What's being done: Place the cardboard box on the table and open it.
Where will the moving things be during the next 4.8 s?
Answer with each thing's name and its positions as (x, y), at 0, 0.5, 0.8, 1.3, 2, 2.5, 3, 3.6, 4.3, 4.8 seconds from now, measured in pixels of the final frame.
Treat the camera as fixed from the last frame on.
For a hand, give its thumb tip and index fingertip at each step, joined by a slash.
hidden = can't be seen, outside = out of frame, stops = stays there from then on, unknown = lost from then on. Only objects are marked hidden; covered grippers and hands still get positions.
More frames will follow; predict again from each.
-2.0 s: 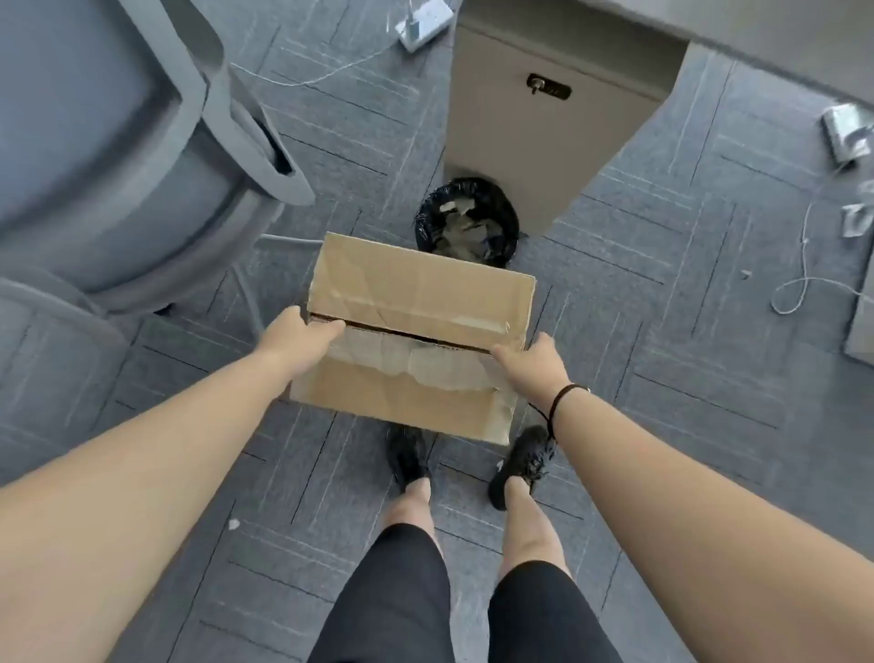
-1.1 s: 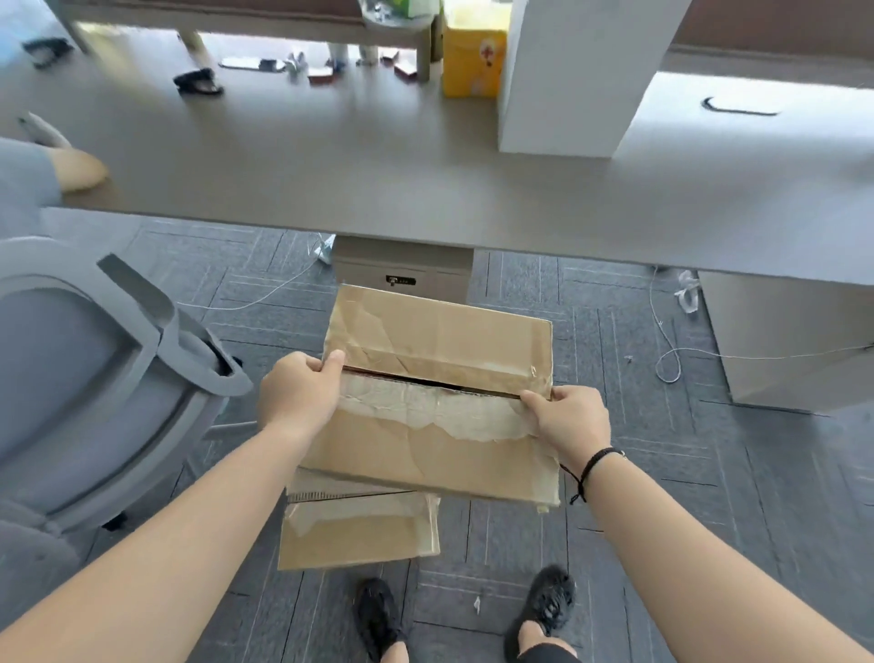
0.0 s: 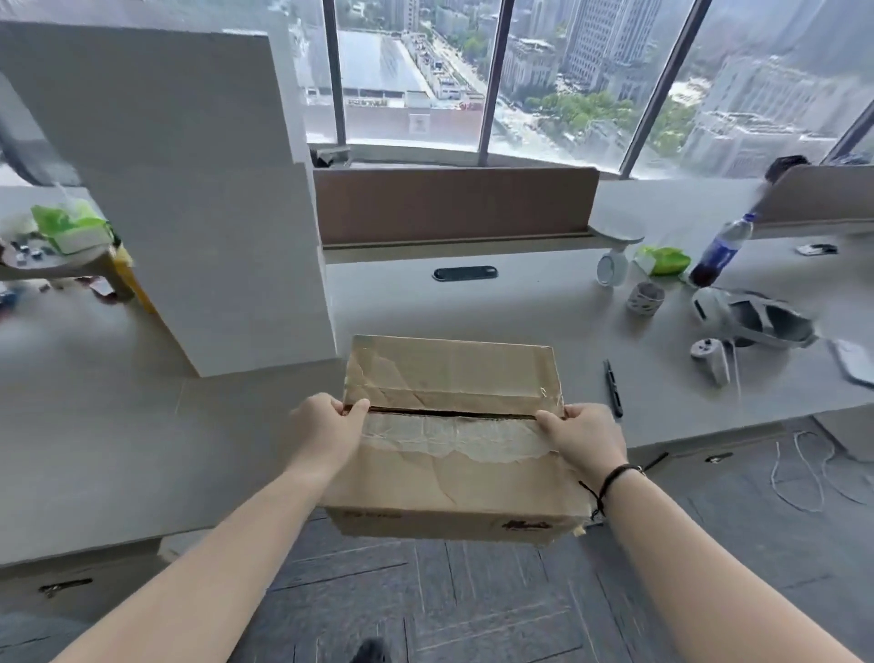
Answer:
brown cardboard box: (455, 432) (516, 320) (532, 307) (525, 309) (543, 294) (541, 318) (536, 319) (524, 295) (519, 299) (537, 298)
left hand: (361, 401)/(340, 432) (447, 324)/(438, 334) (472, 322)/(466, 329) (476, 322)/(446, 317) (449, 318)/(461, 328) (474, 374)/(468, 351) (483, 315)/(444, 296) (468, 269)/(431, 235) (508, 308)/(493, 290) (469, 277)/(463, 260)
right hand: (542, 416)/(562, 440) (562, 316)/(564, 326) (568, 302)/(568, 305) (567, 309)/(568, 299) (626, 293)/(600, 317) (610, 364)/(602, 344) (565, 290)/(569, 283) (552, 232)/(557, 225) (515, 313)/(505, 306) (566, 273)/(550, 269)

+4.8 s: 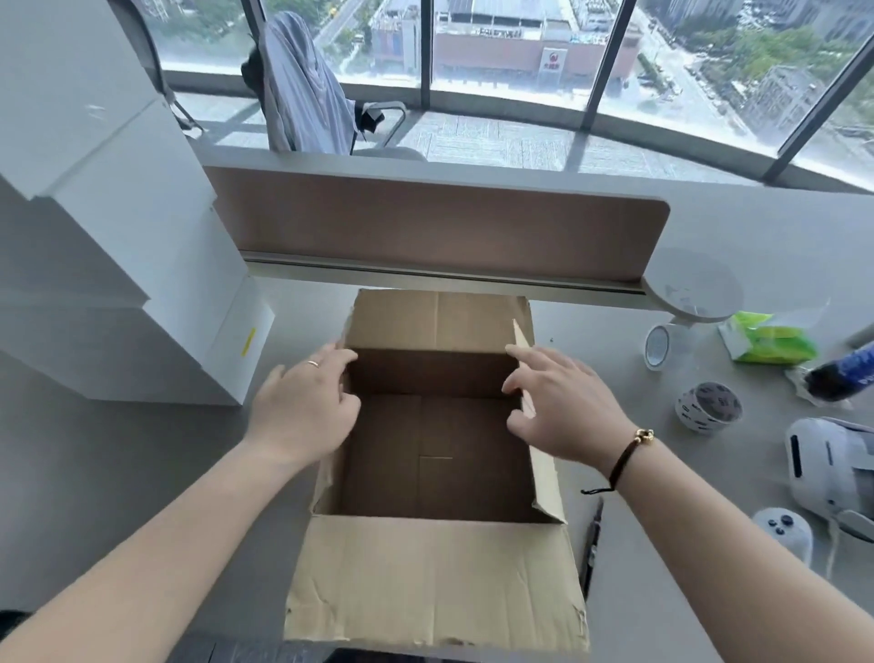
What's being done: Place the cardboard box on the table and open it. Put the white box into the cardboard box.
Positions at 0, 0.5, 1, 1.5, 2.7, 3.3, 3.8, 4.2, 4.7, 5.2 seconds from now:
brown cardboard box: (437, 454) (445, 454) (444, 456) (113, 297) stops
white box with blue label: (66, 90) (66, 90) (66, 90) (66, 90) outside outside (46, 96) (341, 187) (453, 365) (443, 396)
left hand: (341, 391)/(355, 350) (347, 476)/(310, 416) (334, 476)/(317, 421) (308, 405)/(285, 336) outside outside outside (69, 76)/(73, 18) (360, 363)/(339, 329) (354, 414)/(336, 367)
right hand: (512, 410)/(498, 386) (540, 470)/(557, 411) (536, 473)/(552, 410) (420, 404)/(435, 335) outside outside outside/(15, 8) (418, 198)/(437, 143) (551, 389)/(552, 325) (531, 433)/(538, 366)

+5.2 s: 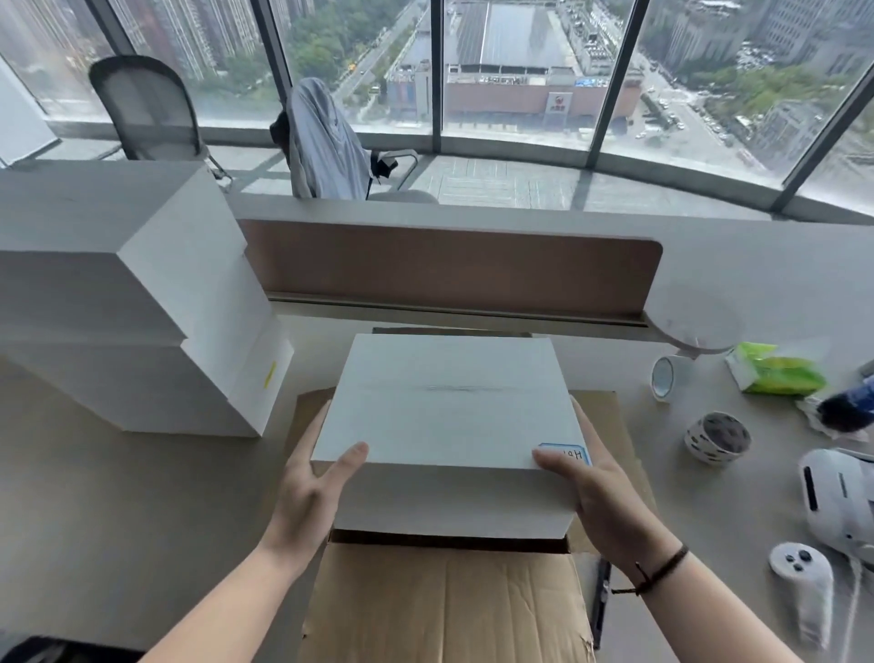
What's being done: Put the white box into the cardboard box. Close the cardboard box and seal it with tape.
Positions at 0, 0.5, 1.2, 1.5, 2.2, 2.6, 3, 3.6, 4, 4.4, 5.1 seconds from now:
brown cardboard box: (451, 547) (451, 547) (456, 497) (467, 504) (433, 477) (425, 476) (435, 467) (446, 476) (446, 479) (449, 459) (451, 458)
white box with blue label: (451, 427) (451, 453) (441, 455) stops
left hand: (368, 442)/(351, 399) (378, 506)/(378, 450) (394, 501)/(382, 455) (389, 486)/(376, 445) (311, 442)/(290, 445) (277, 424)/(288, 435) (378, 437)/(391, 425) (358, 475)/(389, 442) (319, 534)/(355, 496) (342, 473)/(346, 465) (352, 466)/(348, 469)
right hand: (531, 461)/(537, 397) (514, 508)/(533, 448) (614, 465)/(642, 449) (609, 409)/(588, 427) (498, 487)/(489, 446) (500, 490)/(491, 447) (502, 488)/(496, 445) (557, 506)/(521, 453) (560, 580)/(540, 532) (551, 497)/(559, 480) (537, 468)/(555, 454)

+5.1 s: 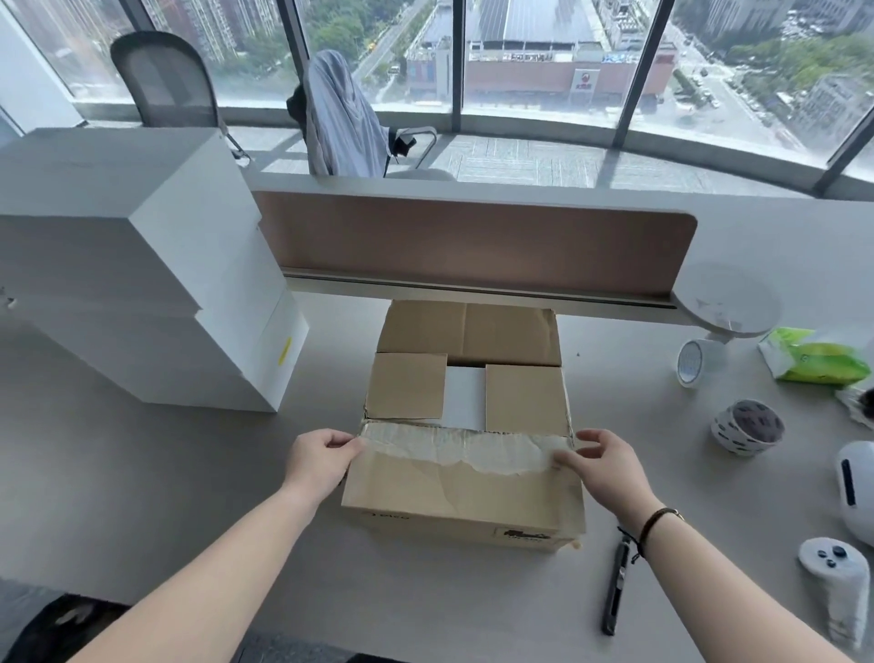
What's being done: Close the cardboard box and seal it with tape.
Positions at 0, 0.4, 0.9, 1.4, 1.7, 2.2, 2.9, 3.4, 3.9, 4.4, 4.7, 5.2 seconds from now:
brown cardboard box: (466, 437) (469, 426) (468, 439) (464, 442) (461, 443) (457, 437) (469, 412) stops
roll of clear tape: (699, 362) (699, 362) (699, 362) (699, 362) (699, 362) (699, 362) (704, 366) (693, 383) (721, 375) (731, 372) (743, 363) (735, 377)
left hand: (365, 442)/(361, 445) (387, 340)/(382, 354) (374, 345)/(383, 347) (392, 412)/(395, 387) (390, 410)/(399, 394) (514, 412)/(515, 397) (657, 387)/(653, 373) (694, 354)/(679, 345) (747, 318)/(744, 330) (752, 330)/(759, 320) (759, 323)/(760, 307) (743, 295)/(732, 292)
right hand: (554, 450)/(574, 437) (552, 341)/(560, 362) (560, 358)/(547, 369) (539, 432)/(539, 404) (542, 431)/(544, 403) (592, 430)/(598, 401) (723, 361)/(734, 360) (720, 355)/(724, 357) (738, 337)/(728, 343) (746, 329)/(735, 326) (775, 305)/(741, 317) (753, 317)/(746, 309)

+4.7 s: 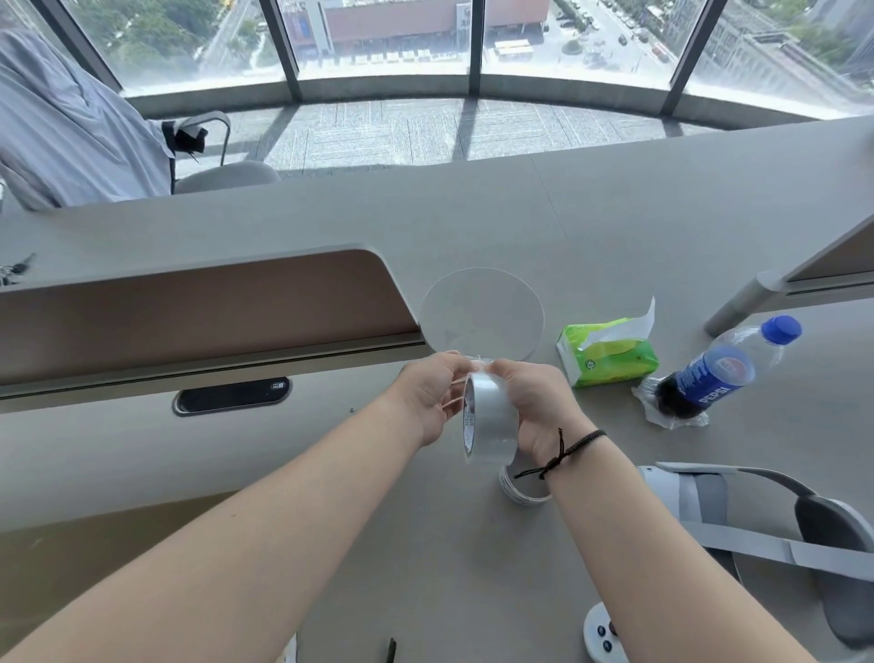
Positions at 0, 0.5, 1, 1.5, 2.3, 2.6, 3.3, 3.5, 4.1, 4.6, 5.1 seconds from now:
roll of clear tape: (489, 417) (468, 451) (276, 551) (52, 662) outside outside (49, 651) (53, 650) (3, 662) outside outside
left hand: (481, 377)/(470, 362) (440, 355)/(429, 351) (148, 459)/(135, 476) outside outside outside outside outside outside outside outside
right hand: (469, 368)/(464, 370) (438, 397)/(435, 382) (200, 517)/(175, 506) outside outside outside outside outside outside outside outside

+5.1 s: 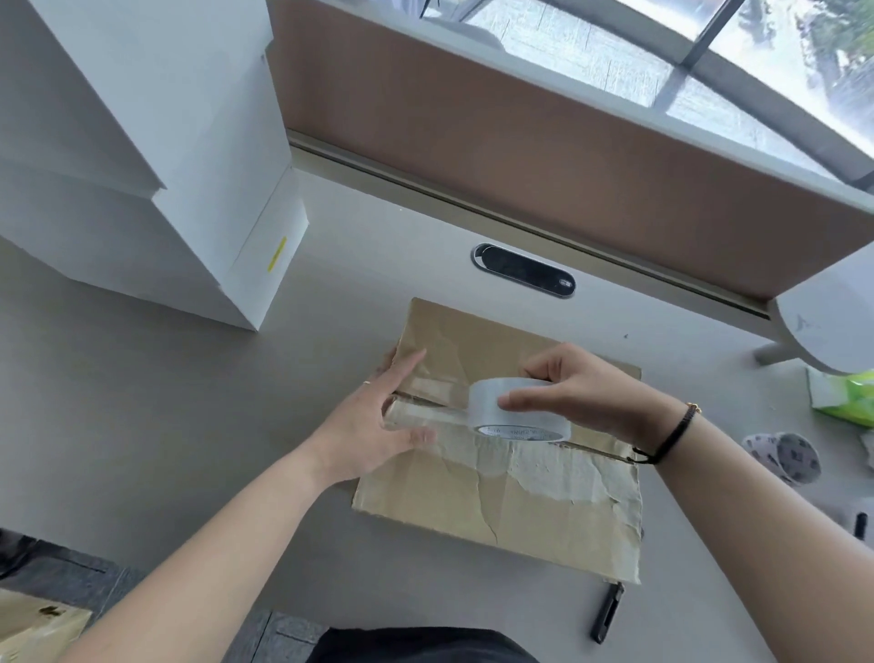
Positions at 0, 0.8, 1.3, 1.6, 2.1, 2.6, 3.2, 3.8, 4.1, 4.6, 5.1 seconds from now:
roll of clear tape: (519, 410) (582, 428) (687, 462) (703, 446) (733, 475) (709, 468) (727, 484) (700, 480) (696, 481) stops
left hand: (442, 436)/(430, 347) (435, 432)/(427, 348) (434, 430)/(427, 352) (432, 430)/(428, 354) (436, 432)/(429, 357) (434, 437)/(433, 362) (453, 446)/(429, 349) (533, 463)/(499, 367) (532, 461)/(496, 368) (656, 547)/(631, 433) (688, 522)/(648, 426)
right hand: (493, 409)/(559, 403) (587, 431)/(630, 437) (626, 445)/(715, 448) (753, 467)/(745, 463) (692, 457)/(757, 470) (673, 453)/(746, 461) (682, 463)/(757, 478) (663, 460)/(721, 473) (657, 462)/(720, 470) (657, 460)/(718, 469) (667, 465)/(708, 476)

